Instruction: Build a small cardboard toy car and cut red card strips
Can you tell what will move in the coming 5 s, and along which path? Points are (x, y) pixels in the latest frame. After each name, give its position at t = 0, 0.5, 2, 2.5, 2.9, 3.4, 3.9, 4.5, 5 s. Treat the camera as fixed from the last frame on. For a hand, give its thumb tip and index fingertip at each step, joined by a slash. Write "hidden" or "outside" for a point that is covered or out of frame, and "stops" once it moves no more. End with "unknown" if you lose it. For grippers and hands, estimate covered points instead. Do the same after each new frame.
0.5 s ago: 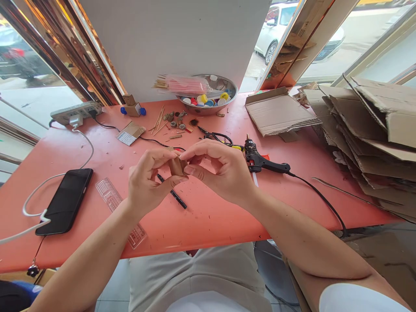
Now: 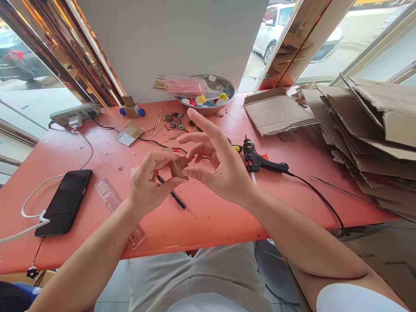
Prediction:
small folded cardboard piece: (178, 167) (178, 167) (168, 154) (166, 153) (171, 159) (173, 161) (169, 158) (167, 152) (167, 154)
left hand: (190, 177)/(178, 165) (193, 178)/(178, 163) (178, 160)/(161, 146) (177, 159)/(159, 147) (180, 166)/(166, 151) (187, 169)/(173, 156) (188, 170)/(166, 151) (184, 169)/(165, 149) (188, 172)/(164, 151)
right hand: (176, 168)/(174, 119) (177, 167)/(180, 118) (212, 295)/(214, 247) outside/(388, 36) (190, 190)/(178, 133) (186, 199)/(175, 138) (182, 205)/(165, 142) (191, 212)/(168, 156) (191, 214)/(168, 165)

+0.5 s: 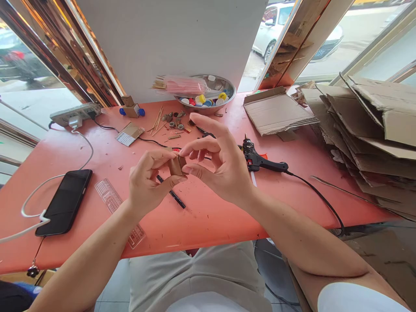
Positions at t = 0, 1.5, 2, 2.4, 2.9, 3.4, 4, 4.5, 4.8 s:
small folded cardboard piece: (177, 166) (167, 154) (166, 152) (171, 158) (172, 160) (169, 157) (166, 152) stops
left hand: (192, 178)/(178, 162) (178, 159)/(161, 146) (177, 159)/(159, 147) (180, 165)/(166, 151) (186, 169)/(172, 155) (187, 169)/(166, 151) (183, 169)/(165, 149) stops
right hand: (177, 166)/(180, 118) (211, 293)/(213, 246) outside/(386, 35) (190, 189)/(177, 133) (186, 199)/(174, 137) (181, 204)/(164, 142) (190, 211)/(167, 155) (190, 213)/(167, 164) (195, 205)/(176, 146)

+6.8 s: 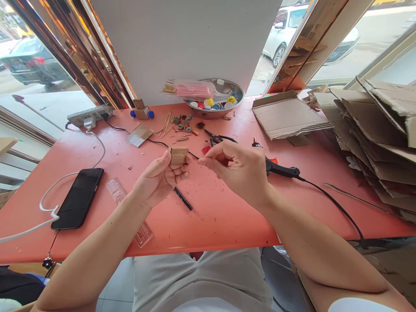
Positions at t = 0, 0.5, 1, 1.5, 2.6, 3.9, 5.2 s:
small folded cardboard piece: (178, 156) (186, 161) (189, 163) stops
left hand: (179, 148)/(181, 155) (181, 154)/(189, 160) (185, 155)/(192, 157) (187, 150)/(196, 161) (201, 171)/(191, 157) (185, 149)/(193, 160) (182, 155)/(198, 164)
right hand: (200, 152)/(204, 163) (198, 160)/(190, 159) (187, 170)/(181, 152) (187, 170)/(183, 154) (187, 174)/(183, 157) (188, 171)/(180, 158) (188, 167)/(193, 165)

